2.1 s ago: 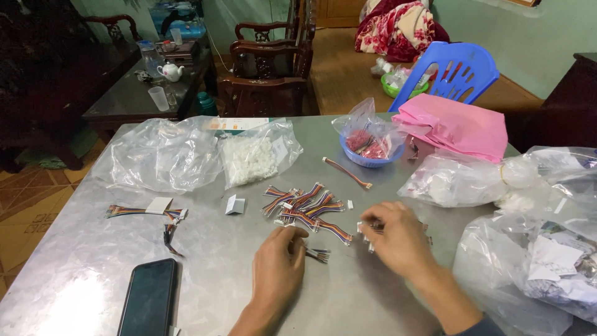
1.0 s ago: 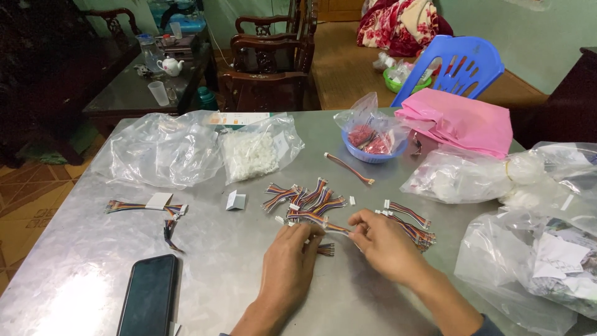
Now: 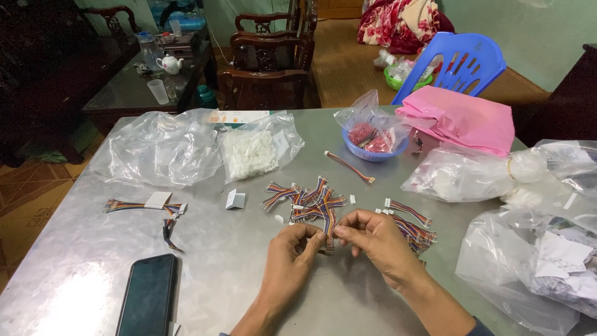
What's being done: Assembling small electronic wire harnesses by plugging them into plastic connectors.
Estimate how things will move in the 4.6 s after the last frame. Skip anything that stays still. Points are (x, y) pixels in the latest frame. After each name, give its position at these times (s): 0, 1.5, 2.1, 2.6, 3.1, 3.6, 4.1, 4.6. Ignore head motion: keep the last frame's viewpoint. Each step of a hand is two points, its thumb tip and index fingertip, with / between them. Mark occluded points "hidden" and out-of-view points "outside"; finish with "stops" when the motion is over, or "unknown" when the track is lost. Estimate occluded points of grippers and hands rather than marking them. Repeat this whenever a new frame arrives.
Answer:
multicolored wire harness: (329, 224) (340, 220) (341, 229) (345, 245) (337, 225) stops
left hand: (322, 235)/(325, 245) (317, 228)/(322, 226) (320, 229)/(328, 219) (325, 235)/(328, 226) (325, 230)/(325, 235) (325, 235)/(330, 229) (324, 234)/(329, 225) (325, 234)/(327, 229)
right hand: (335, 230)/(336, 233) (337, 230)/(335, 230) (335, 237)/(334, 238) (328, 243)/(330, 244) (330, 234)/(333, 241) (335, 234)/(337, 237) (334, 239)/(337, 239) (331, 237)/(331, 239)

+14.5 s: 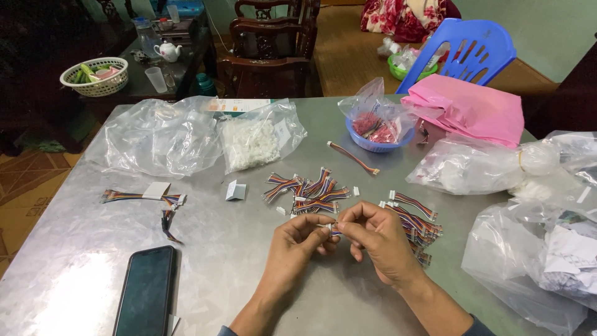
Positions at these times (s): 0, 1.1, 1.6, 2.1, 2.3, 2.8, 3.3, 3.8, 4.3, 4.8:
multicolored wire harness: (337, 231) (336, 232) (390, 227) (400, 228) (400, 228) (400, 228) (400, 228) (400, 228) hidden hidden
multicolored wire harness: hidden hidden (320, 238) (321, 241) (325, 240) (329, 236) (329, 238) (318, 203) (335, 213) (330, 216)
small white plastic connector: (329, 228) (331, 228) (375, 216) hidden hidden hidden hidden hidden hidden hidden
left hand: (329, 229)/(335, 225) (328, 229)/(335, 226) (294, 237)/(303, 223) (305, 241)/(314, 230) (307, 240)/(317, 230) (315, 239)/(318, 230) (318, 241)/(323, 227) (306, 220)/(309, 209) (328, 230)/(326, 208) (327, 227)/(321, 206)
right hand: (338, 225)/(343, 232) (331, 229)/(336, 231) (378, 216)/(382, 218) (335, 241)/(337, 242) (338, 237)/(340, 236) (338, 239)/(331, 223) (338, 235)/(342, 230) (313, 280)/(314, 280) (331, 225)/(330, 230) (332, 226)/(333, 235)

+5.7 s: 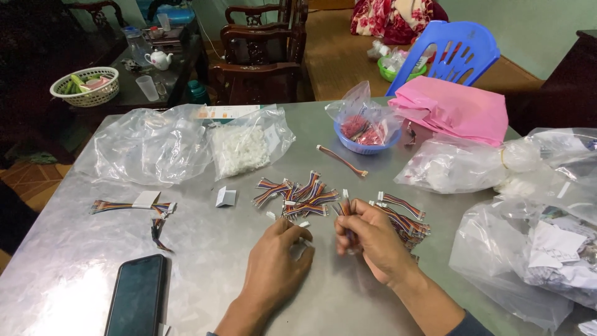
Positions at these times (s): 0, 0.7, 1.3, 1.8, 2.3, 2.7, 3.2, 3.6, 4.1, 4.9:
multicolored wire harness: (346, 215) (345, 219) (337, 222) (338, 223) (335, 224) (335, 226) (335, 234) (335, 223) stops
small white plastic connector: (304, 224) (314, 230) (313, 228) (317, 228) (310, 224) (309, 224) (311, 227) stops
left hand: (308, 249)/(310, 243) (312, 232)/(315, 229) (315, 227)/(313, 224) (317, 227)/(319, 231) (309, 227)/(317, 212) (309, 227)/(314, 217) (309, 230)/(318, 221) (315, 227)/(316, 231) (313, 231)/(320, 220) (314, 231)/(320, 220)
right hand: (340, 221)/(342, 221) (326, 228)/(335, 228) (322, 227)/(328, 228) (321, 229)/(329, 227) (321, 231)/(320, 229) (320, 232)/(322, 232) (319, 238)/(324, 239) (321, 231)/(325, 235) stops

